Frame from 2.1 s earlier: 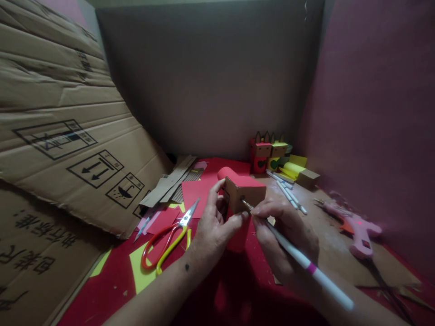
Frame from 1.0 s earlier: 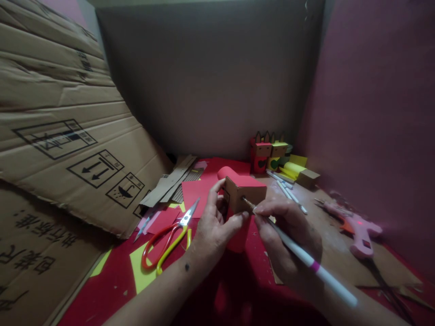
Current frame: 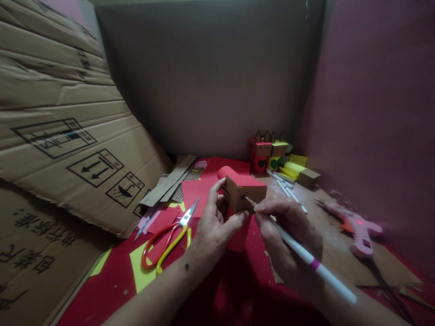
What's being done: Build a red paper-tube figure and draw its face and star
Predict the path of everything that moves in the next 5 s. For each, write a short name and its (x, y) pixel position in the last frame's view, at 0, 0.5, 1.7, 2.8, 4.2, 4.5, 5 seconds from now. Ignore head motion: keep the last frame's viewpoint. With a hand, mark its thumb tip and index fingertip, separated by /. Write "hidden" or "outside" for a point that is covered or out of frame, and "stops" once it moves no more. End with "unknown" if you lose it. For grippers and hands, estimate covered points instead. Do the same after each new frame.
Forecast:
white pen with magenta band: (301, 251) (302, 252) (302, 253) (306, 248) (305, 250) (310, 252) (315, 255)
right hand: (261, 214)/(260, 215) (262, 216)/(262, 217) (261, 216)/(260, 218) (264, 214)/(263, 215) (262, 217)/(262, 218) (266, 218)/(265, 221) (268, 219)/(267, 223)

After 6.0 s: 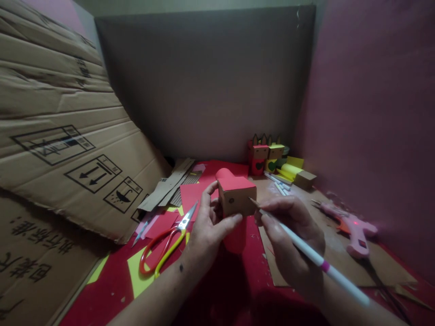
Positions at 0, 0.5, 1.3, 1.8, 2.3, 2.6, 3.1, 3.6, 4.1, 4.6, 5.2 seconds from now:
white pen with magenta band: (309, 253) (304, 250) (303, 249) (302, 248) (301, 246) (301, 247) stops

